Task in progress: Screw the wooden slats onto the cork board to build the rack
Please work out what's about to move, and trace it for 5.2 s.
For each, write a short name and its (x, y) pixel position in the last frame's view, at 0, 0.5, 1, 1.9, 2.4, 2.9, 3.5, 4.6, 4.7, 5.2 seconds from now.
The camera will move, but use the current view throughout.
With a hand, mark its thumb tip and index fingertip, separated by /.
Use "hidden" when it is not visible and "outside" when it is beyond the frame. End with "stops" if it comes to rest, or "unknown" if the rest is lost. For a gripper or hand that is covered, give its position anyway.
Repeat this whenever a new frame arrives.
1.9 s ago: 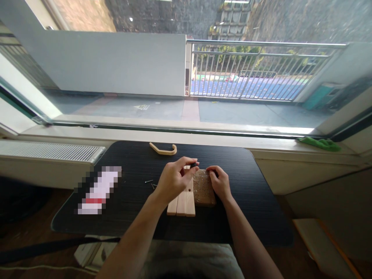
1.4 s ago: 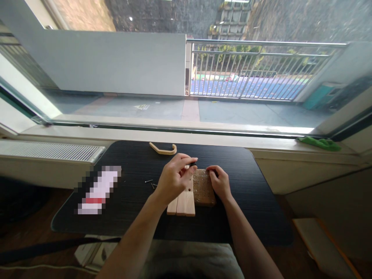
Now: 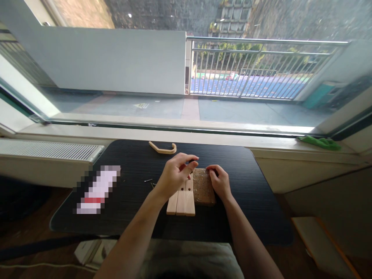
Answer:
left hand: (198, 164)/(199, 160) (195, 165)/(191, 162) (195, 163)/(194, 160) (192, 162)/(197, 159) stops
right hand: (211, 170)/(207, 170) (211, 170)/(206, 170) (211, 170)/(206, 170) (211, 170)/(206, 170) (200, 172)/(196, 169) (190, 171)/(184, 170) (190, 172)/(185, 168) (194, 172)/(187, 172) stops

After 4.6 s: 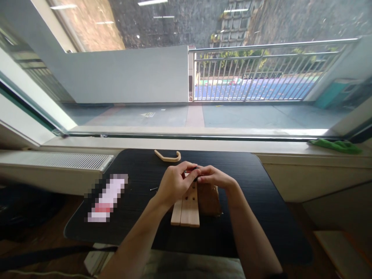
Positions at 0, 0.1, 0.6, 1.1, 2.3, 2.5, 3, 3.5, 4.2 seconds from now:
left hand: (198, 171)/(199, 168) (199, 171)/(200, 168) (199, 171)/(199, 167) (199, 170)/(202, 168) (203, 172)/(200, 172) (204, 173)/(202, 173) (200, 172)/(205, 173) (199, 170)/(204, 172) (201, 171)/(202, 171)

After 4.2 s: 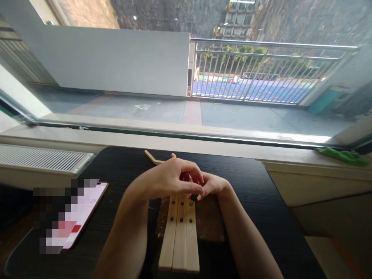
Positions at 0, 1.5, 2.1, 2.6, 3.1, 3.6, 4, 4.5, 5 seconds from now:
small black screwdriver: (194, 196) (198, 187) (197, 190) (197, 191) (196, 195) (195, 193) (196, 190) stops
left hand: (204, 192)/(204, 188) (208, 192)/(202, 186) (203, 194)/(203, 189) (201, 196)/(207, 189) (205, 203)/(206, 185) (207, 199)/(199, 188) (205, 196)/(202, 186) (205, 198)/(208, 186) (203, 195)/(209, 187)

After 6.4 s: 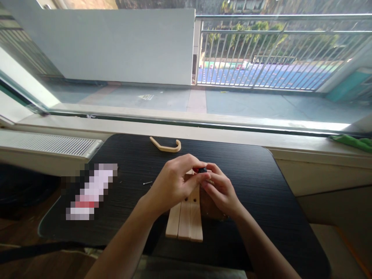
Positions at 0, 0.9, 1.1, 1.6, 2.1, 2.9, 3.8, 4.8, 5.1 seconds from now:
small black screwdriver: (202, 170) (200, 170) (201, 169) (201, 171) (200, 169) (202, 171) (199, 172) (198, 180) (199, 178)
left hand: (207, 176)/(207, 170) (204, 174)/(209, 165) (204, 174)/(209, 166) (203, 174)/(210, 167) (202, 172)/(209, 164) (203, 173)/(209, 161) (205, 175)/(200, 173) (211, 179)/(204, 165) (209, 178)/(202, 177)
right hand: (202, 181)/(195, 181) (200, 182)/(194, 181) (200, 182)/(194, 180) (194, 191)/(189, 177) (197, 188)/(194, 173) (199, 182)/(193, 179) (201, 184)/(194, 178) (199, 183)/(191, 182) (199, 183)/(193, 182)

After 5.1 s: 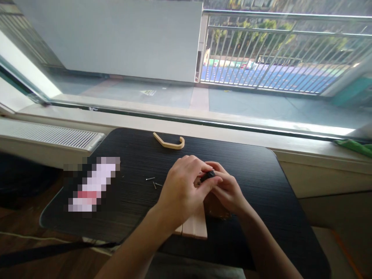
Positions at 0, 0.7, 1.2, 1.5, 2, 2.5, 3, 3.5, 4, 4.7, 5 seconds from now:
left hand: (219, 177)/(211, 175) (214, 173)/(214, 169) (212, 172)/(216, 166) (212, 173)/(219, 166) (211, 175)/(221, 170) (211, 176)/(225, 171) (205, 170)/(214, 166) (219, 179)/(215, 170) (216, 176)/(218, 171) (210, 176)/(216, 171) (210, 175)/(218, 170)
right hand: (206, 181)/(199, 179) (211, 176)/(202, 173) (209, 178)/(201, 174) (208, 178)/(201, 177) (207, 179)/(203, 181) (207, 180)/(200, 179) (206, 183)/(198, 177) (205, 182)/(202, 179) (210, 179)/(206, 173) (209, 183)/(202, 178) (208, 180)/(201, 180)

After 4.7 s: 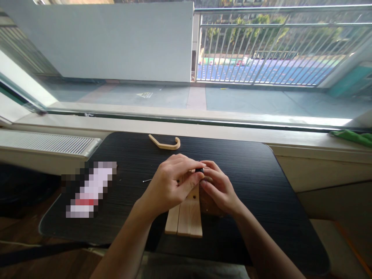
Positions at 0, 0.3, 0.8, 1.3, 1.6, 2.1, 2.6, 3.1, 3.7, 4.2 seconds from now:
left hand: (200, 175)/(206, 169) (200, 174)/(207, 168) (201, 174)/(212, 169) (208, 179)/(204, 168) (205, 170)/(205, 152) (204, 170)/(197, 142) (204, 170)/(209, 160) (203, 172)/(212, 165) (201, 170)/(198, 141) (202, 171)/(195, 140)

